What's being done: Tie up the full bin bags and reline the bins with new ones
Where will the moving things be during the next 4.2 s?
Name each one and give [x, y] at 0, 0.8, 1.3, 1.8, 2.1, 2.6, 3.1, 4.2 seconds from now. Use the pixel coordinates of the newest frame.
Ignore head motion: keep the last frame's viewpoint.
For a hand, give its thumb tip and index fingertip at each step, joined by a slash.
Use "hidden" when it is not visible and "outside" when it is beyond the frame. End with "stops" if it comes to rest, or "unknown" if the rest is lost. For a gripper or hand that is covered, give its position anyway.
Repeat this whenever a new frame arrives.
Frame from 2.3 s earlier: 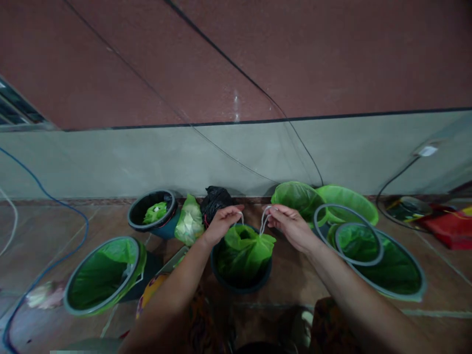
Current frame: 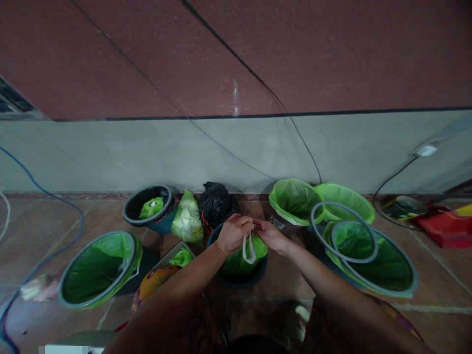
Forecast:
left hand: [253, 232]/[252, 233] [240, 221]/[239, 228] [253, 237]/[254, 235] [252, 233]/[252, 238] [251, 233]/[249, 233] [246, 235]/[253, 232] [249, 232]/[254, 231] [249, 234]/[252, 235]
right hand: [254, 232]/[244, 225] [265, 225]/[263, 230] [253, 228]/[252, 232] [253, 230]/[251, 236] [253, 232]/[251, 236] [256, 236]/[254, 240] [254, 229]/[250, 234] [253, 236]/[252, 243]

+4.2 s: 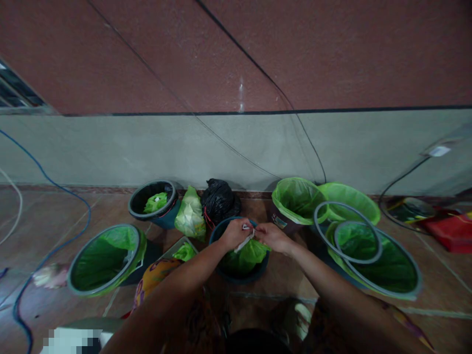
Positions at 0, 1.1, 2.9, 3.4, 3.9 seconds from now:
full green bin bag with white drawstring: [245, 256] [246, 257] [201, 192] [192, 195] [192, 195]
left hand: [251, 230]/[254, 232] [245, 252]/[246, 250] [196, 209]/[189, 197] unknown
right hand: [255, 232]/[254, 239] [259, 257]/[251, 231] [214, 192]/[217, 188] [232, 222]/[231, 219] [208, 248]/[206, 247]

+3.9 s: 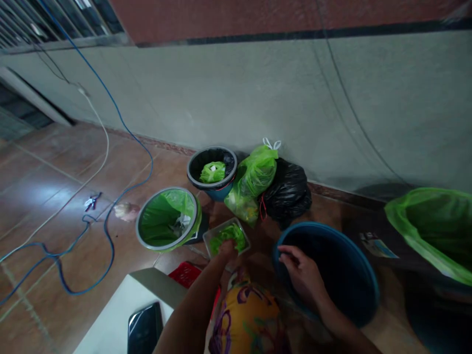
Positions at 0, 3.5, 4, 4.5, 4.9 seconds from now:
empty green bin liner: [229, 238] [377, 232] [460, 299] outside outside
left hand: [234, 252]/[237, 248] [275, 215]/[274, 225] [379, 242]/[355, 233] unknown
right hand: [283, 255]/[277, 250] [355, 273]/[331, 257] outside/[378, 334] outside outside/[471, 326]

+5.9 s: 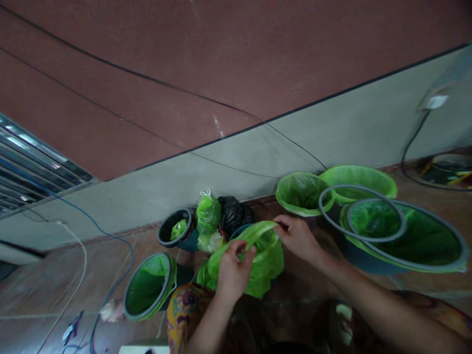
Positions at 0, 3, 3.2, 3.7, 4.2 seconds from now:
empty green bin liner: [251, 261] [234, 251] [238, 255] [266, 292] [272, 304]
left hand: [247, 248]/[245, 245] [195, 251]/[193, 237] [224, 276]/[223, 250] unknown
right hand: [275, 228]/[270, 229] [272, 235]/[275, 221] [280, 214]/[281, 206] [255, 283]/[249, 254] [262, 288]/[258, 289]

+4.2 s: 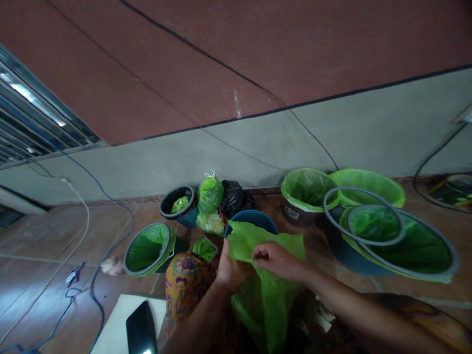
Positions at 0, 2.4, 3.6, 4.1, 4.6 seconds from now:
empty green bin liner: [265, 278] [233, 241] [235, 243] [252, 239] [252, 235]
right hand: [258, 264]/[253, 264] [240, 240]/[238, 242] [232, 231]/[232, 231] unknown

